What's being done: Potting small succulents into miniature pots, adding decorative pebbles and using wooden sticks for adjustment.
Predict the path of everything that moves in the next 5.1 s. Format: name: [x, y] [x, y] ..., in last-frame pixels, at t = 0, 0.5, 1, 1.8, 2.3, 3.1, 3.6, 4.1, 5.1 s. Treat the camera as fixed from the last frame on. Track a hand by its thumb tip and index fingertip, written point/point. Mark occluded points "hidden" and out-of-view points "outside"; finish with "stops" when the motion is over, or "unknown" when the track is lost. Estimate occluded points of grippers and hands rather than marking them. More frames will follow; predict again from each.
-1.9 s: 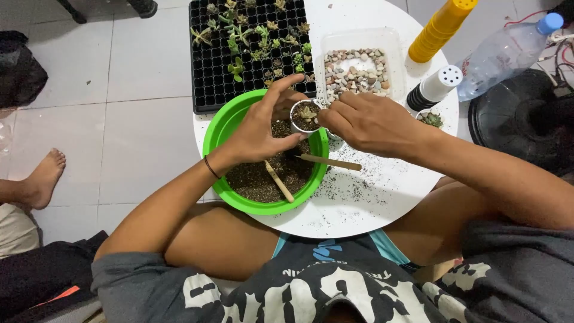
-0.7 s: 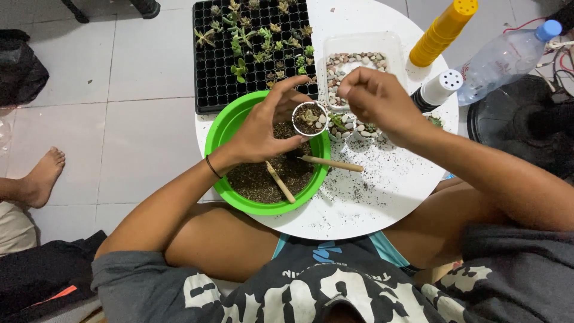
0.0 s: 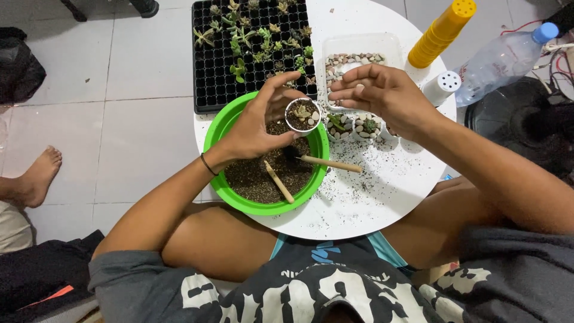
small white pot with succulent: [303, 116] [303, 118] [307, 124] [309, 126] [311, 128] [313, 129] [311, 127] [310, 117] [310, 107]
left hand: [296, 136]/[296, 74] [297, 138]/[298, 74] [299, 143]/[304, 80] [299, 145]/[306, 80] [300, 147]/[309, 83] [304, 151]/[314, 86] [301, 145]/[309, 81] [306, 141]/[305, 78] [314, 133]/[313, 95]
right hand: [360, 90]/[343, 80] [356, 90]/[343, 79] [362, 71]/[343, 87] [351, 96]/[327, 95] [331, 114]/[325, 111] [325, 120]/[322, 117] [360, 89]/[339, 87] [344, 115]/[326, 113] [333, 120]/[325, 112]

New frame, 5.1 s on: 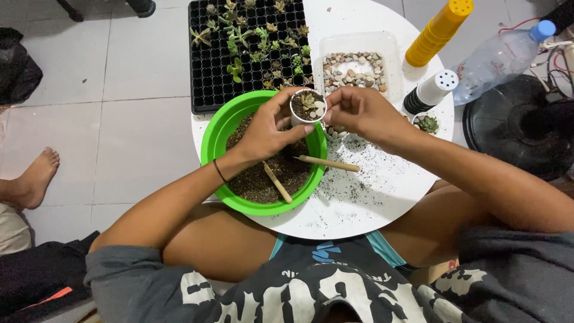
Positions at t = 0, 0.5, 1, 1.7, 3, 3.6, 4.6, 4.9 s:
small white pot with succulent: [308, 107] [299, 106] [310, 121] [314, 124] [294, 106] stops
left hand: [312, 133]/[311, 95] [304, 132]/[306, 91] [308, 143]/[315, 102] [308, 144]/[317, 102] [296, 128]/[296, 87] stops
right hand: [330, 120]/[322, 113] [344, 107]/[333, 89] [337, 107]/[334, 87] [329, 117]/[325, 88] [359, 89]/[347, 77] [364, 93]/[352, 83] [377, 97]/[359, 88] [367, 87]/[360, 84]

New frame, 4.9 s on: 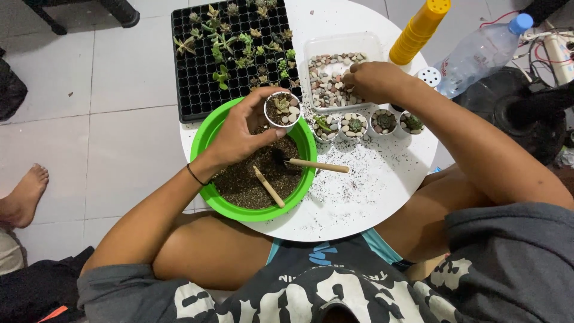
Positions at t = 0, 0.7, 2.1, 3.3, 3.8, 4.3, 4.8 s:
right hand: [353, 88]/[347, 85] [349, 64]/[351, 62] [359, 73]/[350, 68] [358, 75]/[344, 71] [357, 71]/[345, 73] [351, 65]/[346, 62] [343, 81]/[340, 82]

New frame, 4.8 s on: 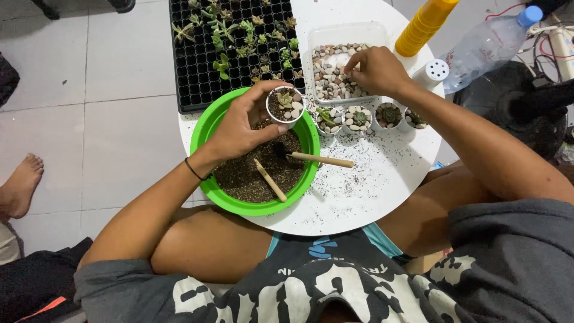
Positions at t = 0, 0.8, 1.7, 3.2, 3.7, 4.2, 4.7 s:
small white pot with succulent: [285, 105] [286, 105] [286, 106] [287, 106] [287, 106] [288, 108] [301, 121]
left hand: [288, 129]/[288, 87] [289, 129]/[289, 88] [288, 130]/[289, 88] [290, 129]/[291, 89] [290, 129]/[291, 88] [290, 130]/[289, 91] [298, 143]/[306, 104]
right hand: [348, 72]/[345, 73] [347, 77]/[350, 78] [349, 72]/[339, 69] [356, 46]/[357, 64] [357, 82]/[356, 82] [357, 69]/[356, 72] [326, 105]/[327, 110]

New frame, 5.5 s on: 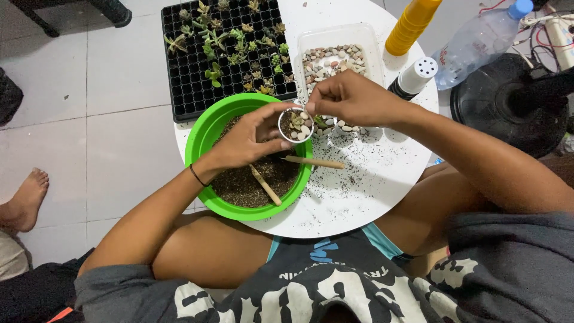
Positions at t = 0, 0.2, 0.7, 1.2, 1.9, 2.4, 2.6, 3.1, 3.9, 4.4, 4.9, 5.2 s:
small white pot with succulent: [296, 125] [291, 116] [282, 109] [278, 111] [275, 119] [285, 120] [288, 122] [290, 124] [291, 124] [281, 115] [273, 115] [277, 117]
handful of small pebbles: [307, 111] [310, 108] [319, 98] [327, 90] [323, 90] [312, 102] [311, 104] [305, 111] [304, 114] [312, 106] [319, 98] [321, 96]
left hand: [290, 148]/[298, 109] [286, 139]/[291, 98] [284, 133]/[288, 94] [280, 134]/[285, 97] [279, 142]/[284, 103] [289, 146]/[294, 105] [292, 148]/[298, 106] [294, 150]/[300, 108] [294, 148]/[302, 107] [280, 135]/[288, 102] [285, 136]/[283, 102] [285, 138]/[287, 103]
right hand: [313, 111]/[310, 121] [313, 111]/[308, 120] [323, 92]/[307, 107] [326, 87]/[317, 86] [324, 88]/[309, 92] [316, 103]/[307, 101] [314, 102]/[304, 107] [310, 110]/[301, 110] [307, 113]/[302, 107] [322, 98]/[312, 96] [322, 96]/[310, 93] [322, 93]/[309, 93]

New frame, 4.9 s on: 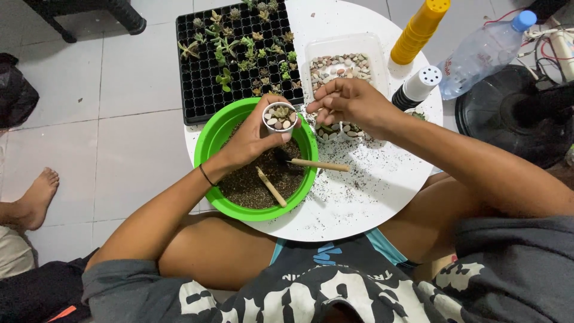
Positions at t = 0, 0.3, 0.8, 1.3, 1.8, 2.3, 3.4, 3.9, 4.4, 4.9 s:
small white pot with succulent: [280, 118] [284, 120] [286, 122] [295, 128] [297, 128] [297, 125] [290, 124] [293, 127] [293, 127] [296, 130]
handful of small pebbles: [325, 103] [326, 101] [322, 102] [312, 119] [310, 123] [311, 117] [316, 104] [308, 117] [305, 124] hidden
left hand: [290, 139]/[289, 106] [291, 140]/[293, 107] [292, 144]/[296, 109] [299, 152]/[304, 113] [300, 152]/[303, 115] [296, 147]/[304, 111] [297, 146]/[300, 110] [296, 147]/[301, 110] [301, 151]/[304, 112] [300, 154]/[306, 114]
right hand: [328, 101]/[316, 98] [327, 98]/[315, 98] [325, 100]/[315, 99] [313, 119]/[307, 117] [315, 127]/[309, 114] [314, 120]/[310, 111] [320, 100]/[314, 109] [312, 115]/[304, 115] [306, 126]/[301, 121] [311, 122]/[306, 109]

